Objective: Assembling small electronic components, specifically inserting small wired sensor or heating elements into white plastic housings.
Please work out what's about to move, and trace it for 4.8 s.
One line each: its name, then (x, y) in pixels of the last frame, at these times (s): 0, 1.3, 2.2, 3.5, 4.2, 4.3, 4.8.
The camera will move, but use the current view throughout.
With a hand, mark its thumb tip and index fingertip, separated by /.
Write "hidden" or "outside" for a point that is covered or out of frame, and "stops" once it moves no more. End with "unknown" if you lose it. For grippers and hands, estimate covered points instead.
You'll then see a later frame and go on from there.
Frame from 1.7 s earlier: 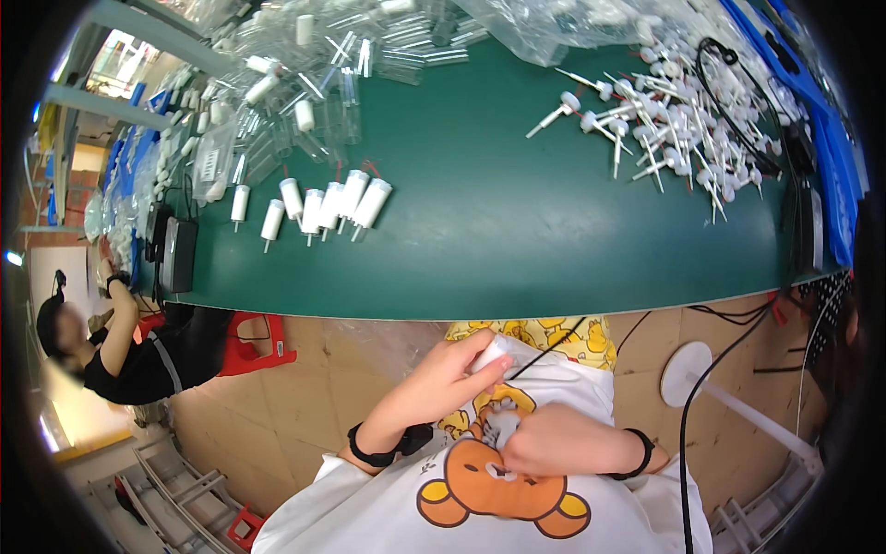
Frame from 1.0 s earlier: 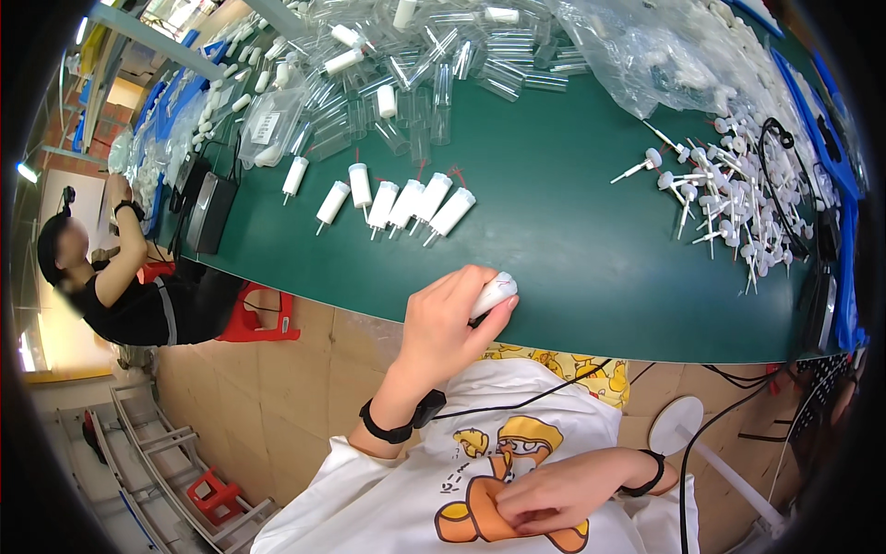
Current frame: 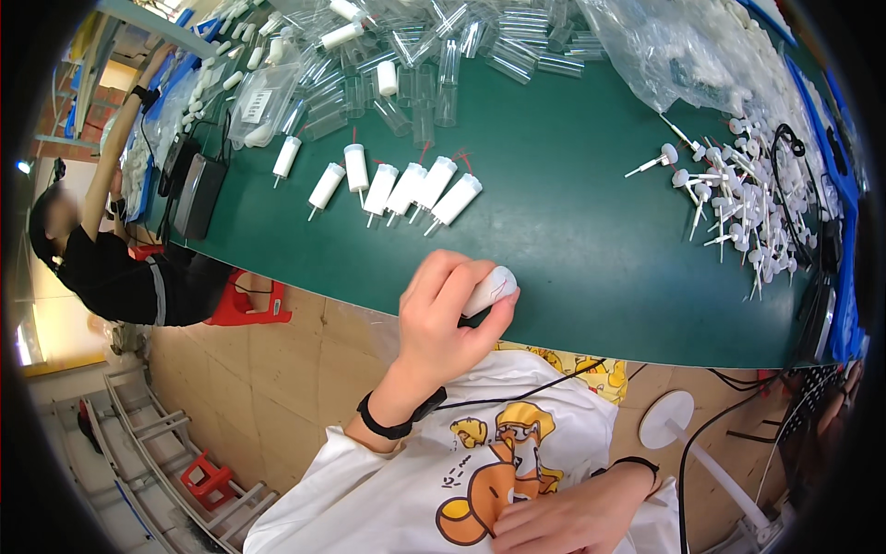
white cylinder assembly with pin and wires: (491, 289) (444, 190) (450, 203) (435, 212) stops
wired heating rod with round cap: hidden hidden hidden (576, 235) (592, 261) (602, 270) (757, 267)
left hand: (501, 289)/(490, 273) (447, 203)/(445, 156) (464, 221)/(452, 163) (578, 254)/(579, 243) (593, 278)/(593, 264) (598, 288)/(597, 273) (608, 296)/(618, 291)
right hand: outside (616, 302)/(619, 294) (673, 260)/(677, 248) (588, 315)/(598, 300) (632, 280)/(647, 259) (622, 304)/(630, 271) (779, 255)/(760, 233)

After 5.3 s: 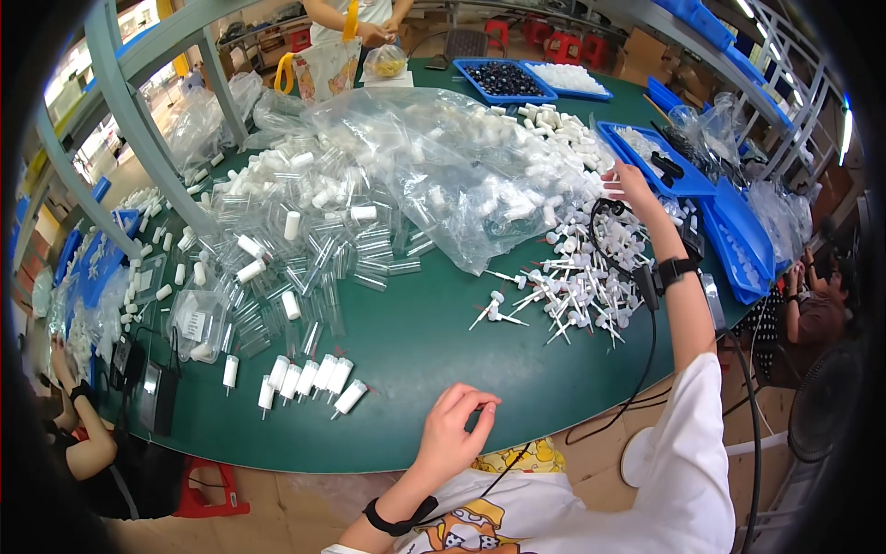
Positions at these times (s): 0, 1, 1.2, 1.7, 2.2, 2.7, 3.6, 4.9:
wired heating rod with round cap: (586, 294) (587, 219) (549, 305) (509, 294) (500, 291) (496, 293) (481, 316) (487, 315)
white cylindrical core: hidden (568, 206) (504, 276) (459, 293) (477, 307) (476, 306) (475, 318) (487, 329)
left hand: (489, 408)/(494, 403) (518, 390)/(519, 375) (482, 288)/(493, 283) (445, 280)/(452, 279) (477, 300)/(477, 291) (474, 301)/(476, 288) (477, 308)/(478, 301) (484, 318)/(489, 310)
right hand: (616, 159)/(606, 175) (589, 194)/(569, 201) (547, 282)/(521, 286) (506, 280)/(484, 287) (507, 279)/(486, 278) (507, 284)/(487, 276) (486, 317)/(480, 303) (490, 306)/(486, 298)

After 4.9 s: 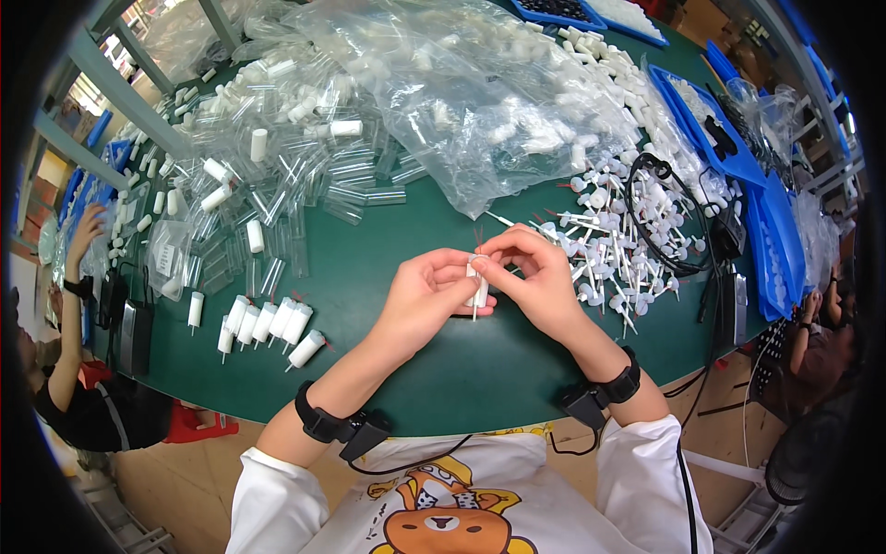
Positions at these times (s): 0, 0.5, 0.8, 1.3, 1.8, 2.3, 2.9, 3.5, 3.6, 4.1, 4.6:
wired heating rod with round cap: (478, 271) (478, 249) (485, 242) (520, 175) (397, 183) (490, 213) (539, 248) (514, 264) (511, 265) (507, 262) (510, 253)
white cylindrical core: (476, 288) (471, 265) (480, 256) (511, 193) (398, 200) (487, 236) (517, 252) (498, 270) (495, 271) (492, 271) (502, 270)
clear plastic tube: (386, 195) (386, 195) (386, 195) (386, 195) (386, 201) (434, 221) (512, 257) (489, 275) (486, 278) (486, 276) (501, 276)
left hand: (474, 275)/(483, 263) (469, 267)/(462, 254) (477, 267)/(467, 261) (436, 242)/(446, 250) (436, 238)/(448, 250) (439, 220)/(457, 207) (470, 276)/(474, 265) (494, 298)/(475, 289) (495, 299)/(479, 289) (483, 281)/(494, 293) (488, 271)/(518, 261)
right hand: (483, 262)/(480, 250) (493, 254)/(483, 236) (493, 258)/(486, 229) (515, 177)/(494, 185) (382, 183)/(395, 201) (494, 210)/(461, 216) (517, 269)/(515, 233) (497, 285)/(491, 257) (492, 288)/(490, 260) (490, 289)/(489, 259) (518, 261)/(504, 235)

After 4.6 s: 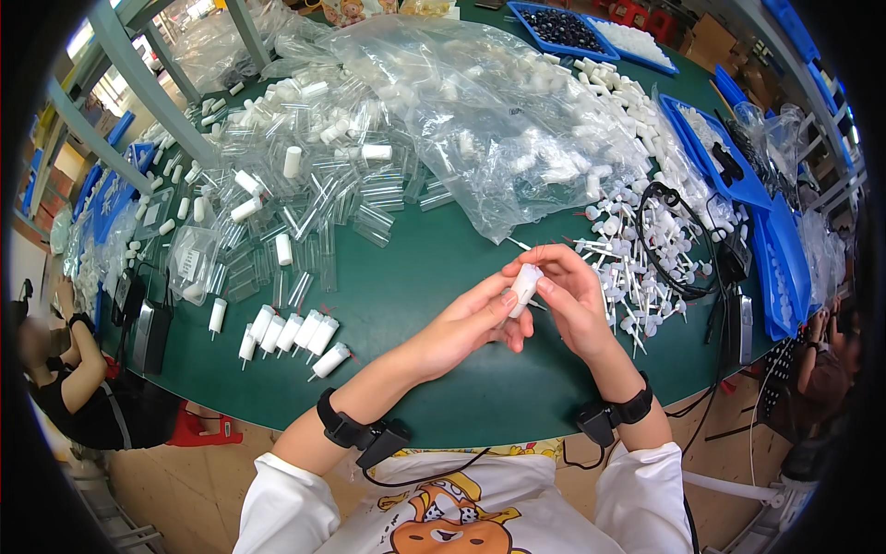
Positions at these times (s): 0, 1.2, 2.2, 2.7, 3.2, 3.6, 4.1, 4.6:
wired heating rod with round cap: (530, 276) (511, 284) (498, 294) (502, 298) (501, 291) (506, 307) (499, 334) (501, 338)
white cylindrical core: (522, 291) (503, 299) (492, 312) (492, 316) (491, 313) (497, 326) (497, 339) (499, 343)
clear plastic tube: (521, 296) (500, 304) (491, 316) (491, 319) (489, 317) (495, 330) hidden hidden
left hand: (510, 291)/(536, 283) (500, 285)/(530, 281) (493, 286)/(518, 289) (497, 288)/(523, 297) (484, 269)/(512, 290) (496, 287)/(526, 311) (535, 341)/(535, 334) (525, 354)/(536, 340)
right hand: (538, 283)/(525, 259) (514, 300)/(518, 277) (511, 302)/(513, 296) (540, 279)/(522, 263) (534, 277)/(513, 268) (518, 298)/(495, 284) (486, 336)/(454, 332) (498, 350)/(459, 321)

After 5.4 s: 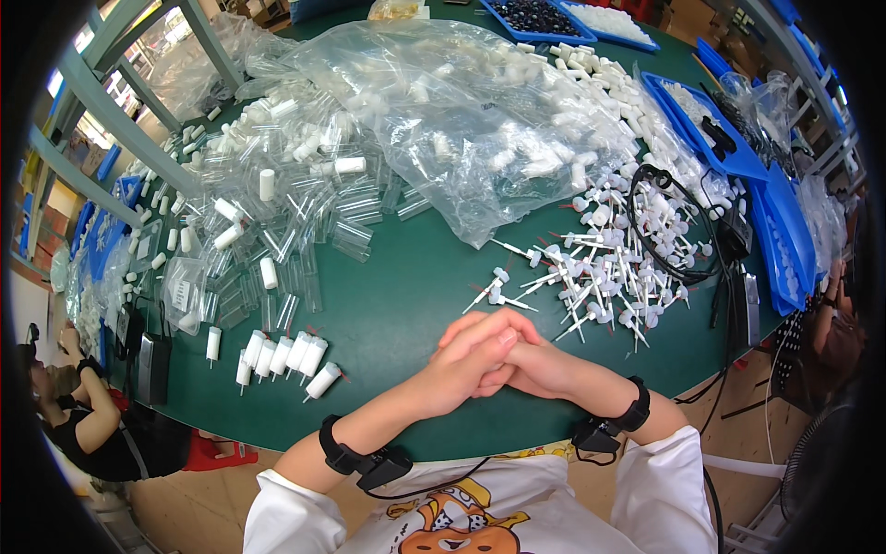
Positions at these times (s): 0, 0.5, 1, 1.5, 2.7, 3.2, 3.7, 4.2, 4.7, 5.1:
wired heating rod with round cap: (490, 337) (490, 330) (501, 319) (493, 345) (485, 358) (490, 346) (484, 293) (492, 306) (492, 315) (508, 307)
white cylindrical core: (489, 345) (489, 340) (493, 344) (487, 356) (482, 363) (486, 353) (485, 316) (491, 325) (491, 336) (503, 333)
clear plastic tube: hidden hidden (493, 346) (486, 358) hidden hidden (485, 320) (491, 327) (491, 338) (502, 336)
left hand: (512, 331)/(533, 342) (508, 333)/(525, 327) (486, 311)/(525, 320) (517, 370)/(535, 346) (522, 385)/(533, 365) (523, 372)/(535, 347) (473, 298)/(509, 274) (502, 331)/(492, 299) (505, 345)/(491, 309) (494, 328)/(520, 309)
right hand: (479, 336)/(451, 347) (489, 313)/(459, 342) (529, 295)/(499, 349) (483, 340)/(451, 341) (471, 368)/(444, 335) (475, 357)/(452, 343) (503, 319)/(510, 260) (478, 367)/(486, 296) (478, 370)/(487, 303) (486, 365)/(506, 290)

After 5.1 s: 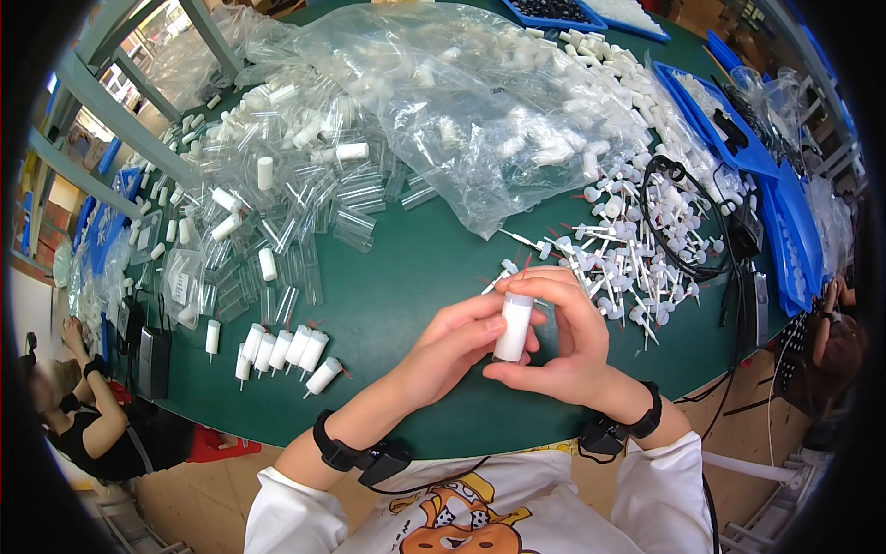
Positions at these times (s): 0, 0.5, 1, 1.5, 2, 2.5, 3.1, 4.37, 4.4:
wired heating rod with round cap: (518, 303) (519, 310) (514, 302) (508, 289) (503, 295) (493, 287) (499, 299) (518, 242) (515, 239)
white cylindrical core: (512, 331) (512, 331) (511, 323) (501, 314) (496, 322) (491, 315) (496, 327) (517, 267) (515, 263)
clear plastic tube: (511, 334) (512, 333) (511, 325) (500, 318) (495, 325) (491, 318) (496, 330) (517, 269) (516, 266)
left hand: (503, 325)/(530, 305) (519, 353)/(524, 291) (520, 342)/(524, 286) (488, 311)/(531, 302) (478, 295)/(540, 306) (483, 296)/(529, 298) (495, 312)/(524, 314) (493, 306)/(525, 312) (501, 317)/(526, 324)
right hand: (493, 363)/(517, 285) (488, 369)/(498, 296) (489, 360)/(496, 287) (492, 366)/(533, 274) (487, 366)/(515, 285) (490, 354)/(507, 279) (487, 367)/(513, 292) (505, 309)/(522, 241) (509, 298)/(522, 234)

